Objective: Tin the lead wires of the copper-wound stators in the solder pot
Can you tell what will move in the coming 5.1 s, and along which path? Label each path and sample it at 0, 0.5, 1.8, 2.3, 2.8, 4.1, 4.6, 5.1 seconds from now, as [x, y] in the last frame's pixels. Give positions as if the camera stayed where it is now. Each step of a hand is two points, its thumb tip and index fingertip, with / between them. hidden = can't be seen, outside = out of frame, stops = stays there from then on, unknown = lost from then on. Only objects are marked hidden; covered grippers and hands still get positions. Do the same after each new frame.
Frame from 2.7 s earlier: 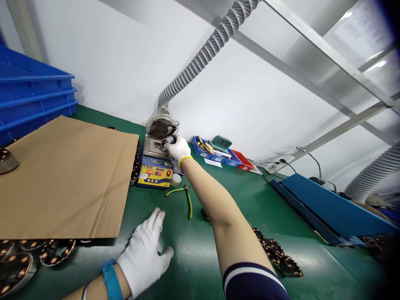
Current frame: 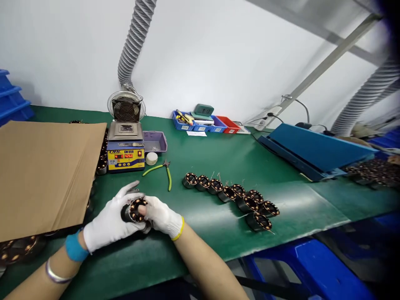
copper-wound stator: [135, 210] [134, 210] [143, 201] [148, 191] [135, 114] [130, 117] [137, 129] [120, 196]
left hand: [142, 220]/[140, 193] [138, 216]/[135, 194] [114, 195]/[112, 205] [100, 194]/[100, 207] [142, 225]/[145, 217] [141, 230]/[145, 218] [136, 208]/[131, 190] [125, 201]/[122, 188]
right hand: [139, 208]/[131, 206] [131, 219]/[136, 192] [139, 209]/[147, 186] [144, 198]/[153, 179] [128, 120]/[134, 107] [125, 126]/[127, 114] [129, 130]/[139, 117] [122, 190]/[120, 199]

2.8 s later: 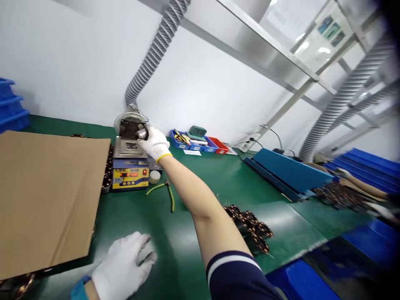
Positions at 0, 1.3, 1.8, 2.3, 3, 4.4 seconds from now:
copper-wound stator: [143, 134] [135, 136] [144, 149] [124, 220] [146, 139] [139, 142]
left hand: [149, 254]/[149, 243] [148, 259]/[149, 245] [145, 233]/[138, 212] [137, 226]/[128, 210] [144, 256]/[145, 222] [142, 262]/[147, 225]
right hand: [138, 140]/[143, 128] [132, 145]/[135, 133] [141, 151]/[149, 138] [136, 214]/[125, 223] [142, 141]/[146, 135] [137, 145]/[140, 137]

